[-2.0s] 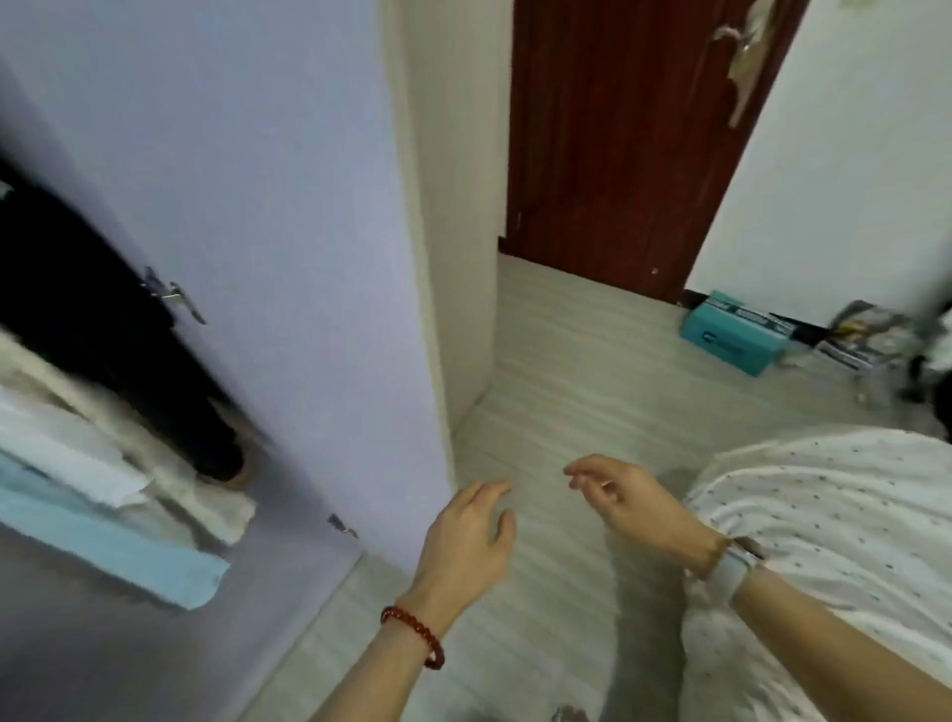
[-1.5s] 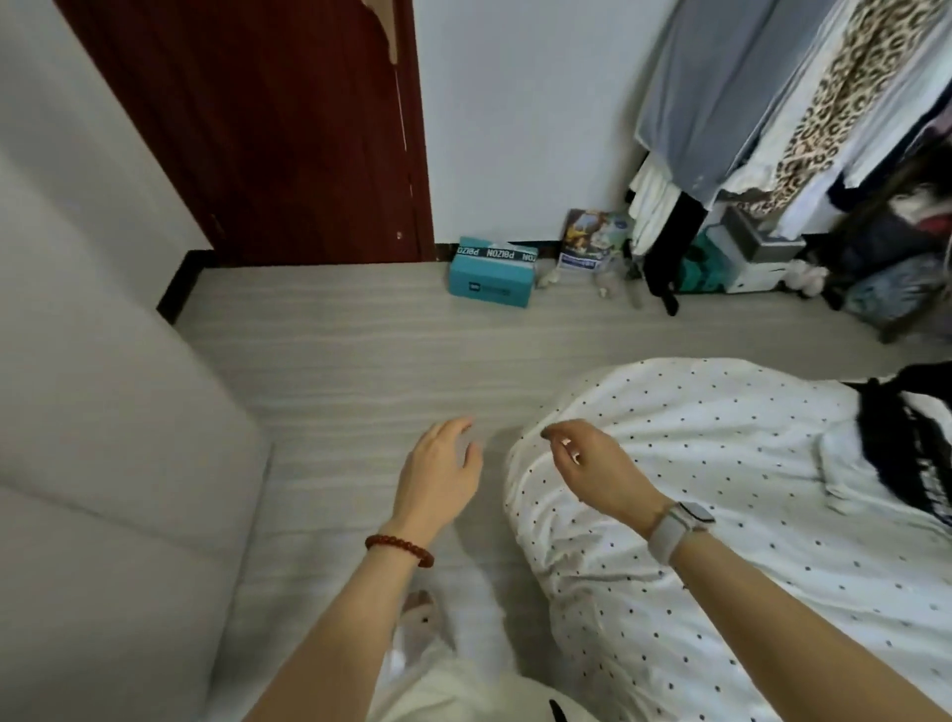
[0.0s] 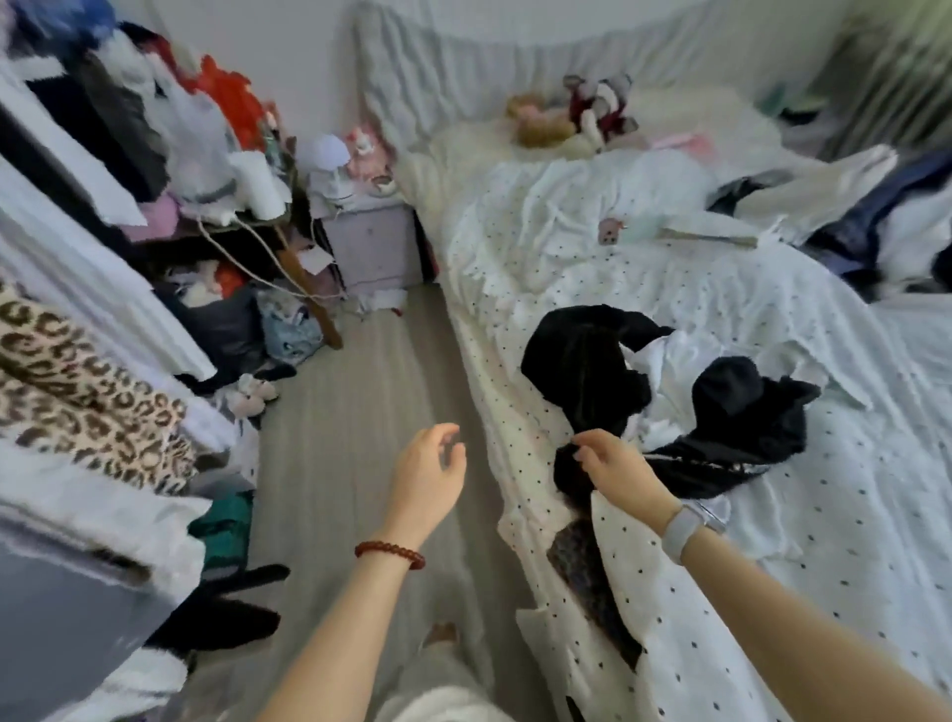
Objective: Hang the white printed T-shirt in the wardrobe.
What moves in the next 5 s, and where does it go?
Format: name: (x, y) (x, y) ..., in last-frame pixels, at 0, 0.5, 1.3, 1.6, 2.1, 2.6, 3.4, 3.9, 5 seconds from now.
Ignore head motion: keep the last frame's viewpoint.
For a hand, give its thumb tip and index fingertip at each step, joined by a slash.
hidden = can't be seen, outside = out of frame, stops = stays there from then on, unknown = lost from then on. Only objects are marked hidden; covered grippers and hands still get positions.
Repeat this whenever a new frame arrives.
white printed T-shirt: (669, 384) (666, 368) (844, 303) outside outside outside hidden hidden outside
left hand: (458, 440)/(456, 422) (570, 327)/(574, 320) (808, 275)/(799, 280) outside outside unknown
right hand: (582, 445)/(570, 436) (653, 358)/(678, 361) outside outside outside unknown

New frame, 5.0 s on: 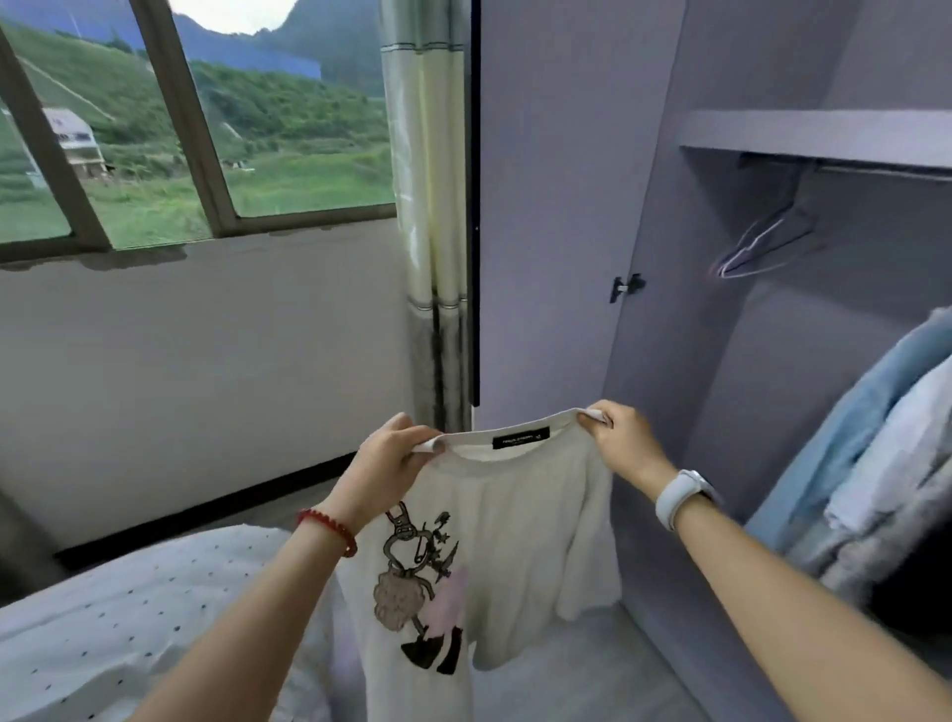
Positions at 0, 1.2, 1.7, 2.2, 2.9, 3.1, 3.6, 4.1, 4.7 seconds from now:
white printed T-shirt: (476, 558) (638, 307) (622, 341) (623, 365) (634, 354) (628, 355) (615, 359) (623, 333) (640, 316)
white wire hanger: (766, 250) (772, 209) (774, 240) (765, 317) (708, 314) (707, 315) (701, 245) (686, 245) (691, 235)
left hand: (437, 441)/(448, 444) (636, 248)/(648, 245) (642, 272)/(638, 281) (662, 292)/(656, 302) (661, 294)/(663, 295) (658, 299)/(661, 300) (652, 298)/(657, 300) (645, 260)/(653, 260) (606, 240)/(616, 235)
right hand: (577, 414)/(581, 427) (754, 256)/(747, 265) (756, 304)/(752, 304) (771, 381)/(756, 385) (753, 343)/(743, 353) (770, 350)/(746, 354) (752, 294)/(743, 297) (723, 302)/(717, 301) (743, 252)/(734, 271)

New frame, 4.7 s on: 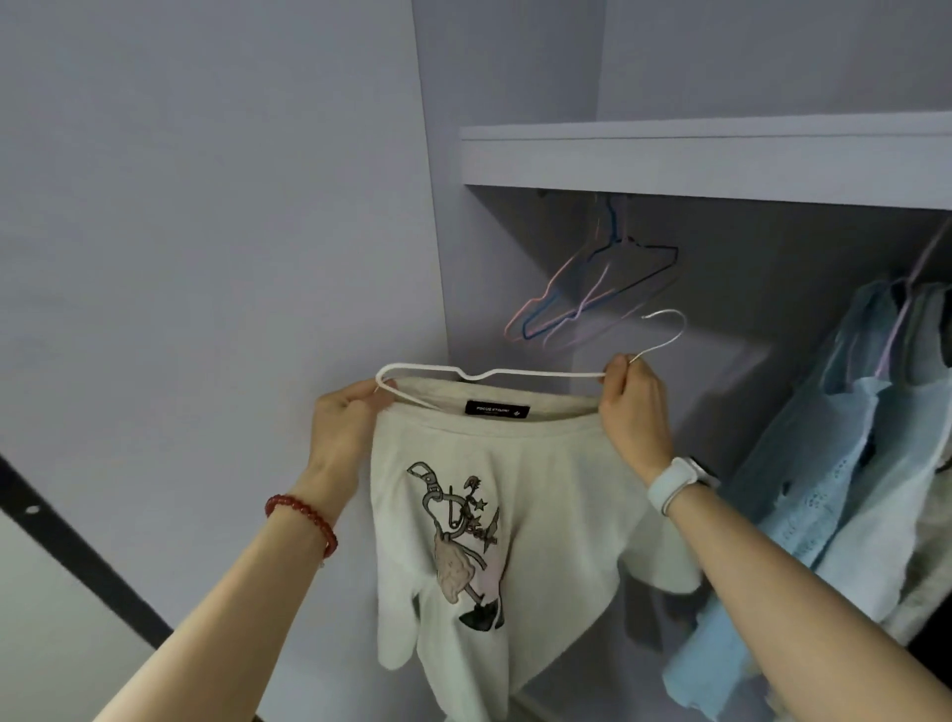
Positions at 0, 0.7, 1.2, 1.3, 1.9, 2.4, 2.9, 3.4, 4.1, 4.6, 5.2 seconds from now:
white printed T-shirt: (506, 529) (480, 517) (471, 494) (480, 495) (556, 490) (578, 545) (624, 589) (587, 564) (578, 586) (623, 591) (711, 634)
white wire hanger: (550, 375) (517, 347) (519, 356) (520, 354) (556, 350) (694, 385) (673, 403) (642, 392) (639, 401) (657, 383) (754, 421)
left hand: (394, 392)/(409, 385) (456, 314)/(467, 325) (357, 319)/(370, 334) (364, 330)/(368, 347) (475, 347)/(469, 379) (451, 418)/(456, 395) (550, 443)/(535, 462) (500, 421)/(497, 441) (497, 425)/(503, 427) (521, 396)/(525, 401) (623, 419)/(627, 371)
right hand: (621, 362)/(609, 385) (582, 378)/(577, 368) (589, 342)/(580, 342) (593, 335)/(585, 335) (560, 330)/(551, 334) (710, 370)/(696, 372) (685, 379)/(671, 388) (760, 452)/(748, 445) (758, 473)/(759, 482) (816, 481)/(817, 504) (893, 549)/(922, 595)

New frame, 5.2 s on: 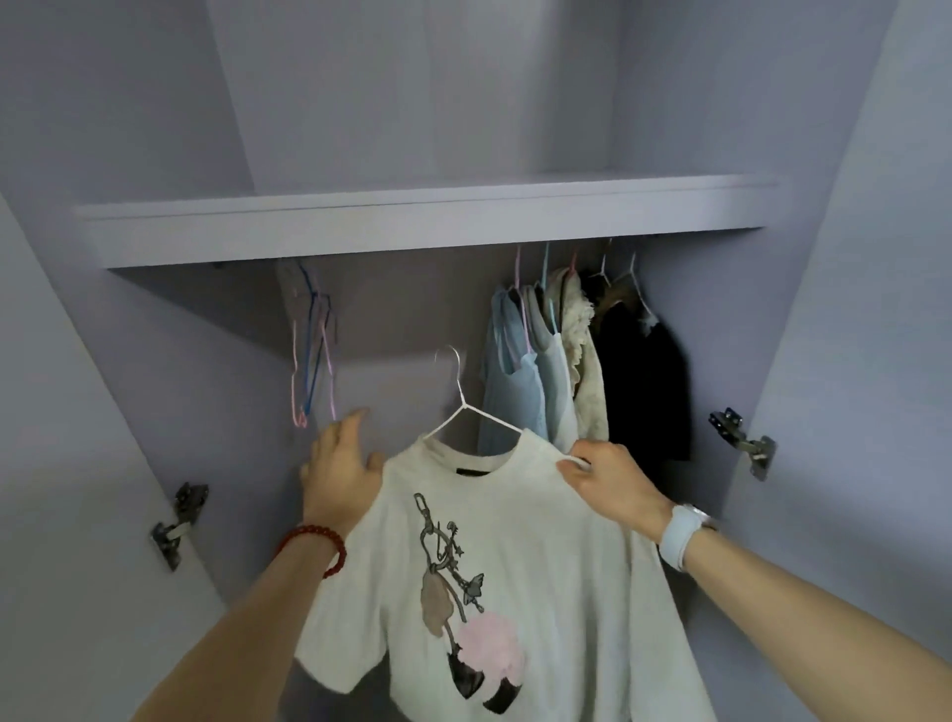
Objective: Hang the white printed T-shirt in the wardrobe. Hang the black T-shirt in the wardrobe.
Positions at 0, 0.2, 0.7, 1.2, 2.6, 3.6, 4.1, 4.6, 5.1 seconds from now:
white printed T-shirt: (498, 588) (534, 558) (501, 434) (500, 420) hidden hidden hidden hidden hidden
white wire hanger: (466, 411) (483, 371) (489, 285) (526, 288) hidden hidden hidden hidden hidden
left hand: (375, 454)/(364, 410) (393, 398)/(378, 354) (422, 289)/(427, 214) (410, 305)/(425, 225) outside unknown
right hand: (563, 458)/(583, 478) (547, 425)/(557, 447) (522, 340)/(528, 346) (555, 348)/(553, 345) unknown

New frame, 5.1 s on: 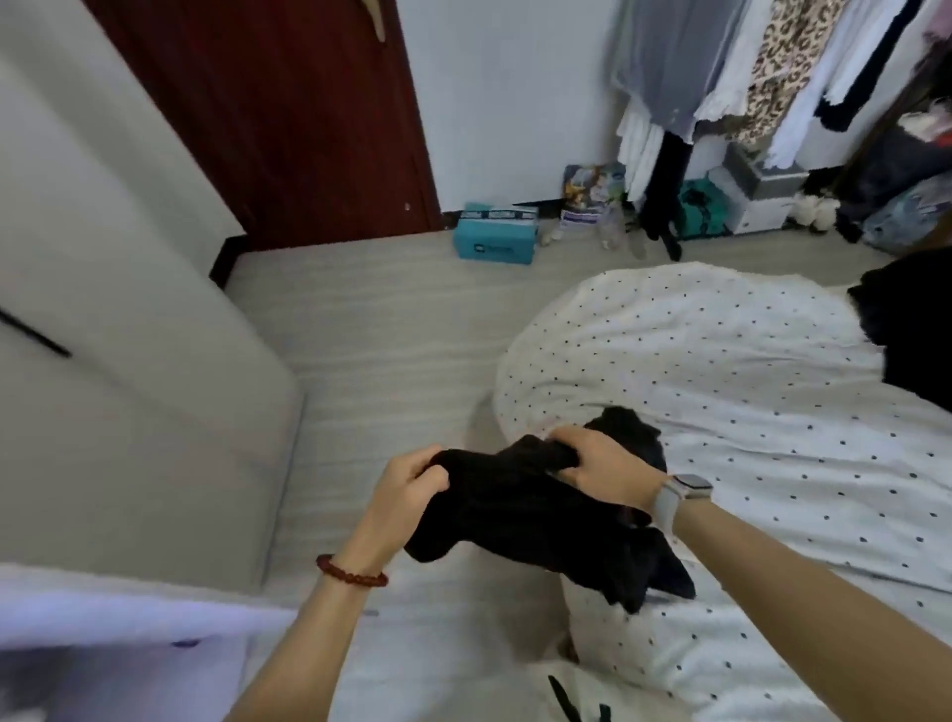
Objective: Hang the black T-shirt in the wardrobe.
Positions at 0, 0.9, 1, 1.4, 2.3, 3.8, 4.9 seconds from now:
black T-shirt with small white logo: (543, 514) hidden hidden hidden hidden outside outside
right hand: (551, 466)/(544, 458) outside outside unknown

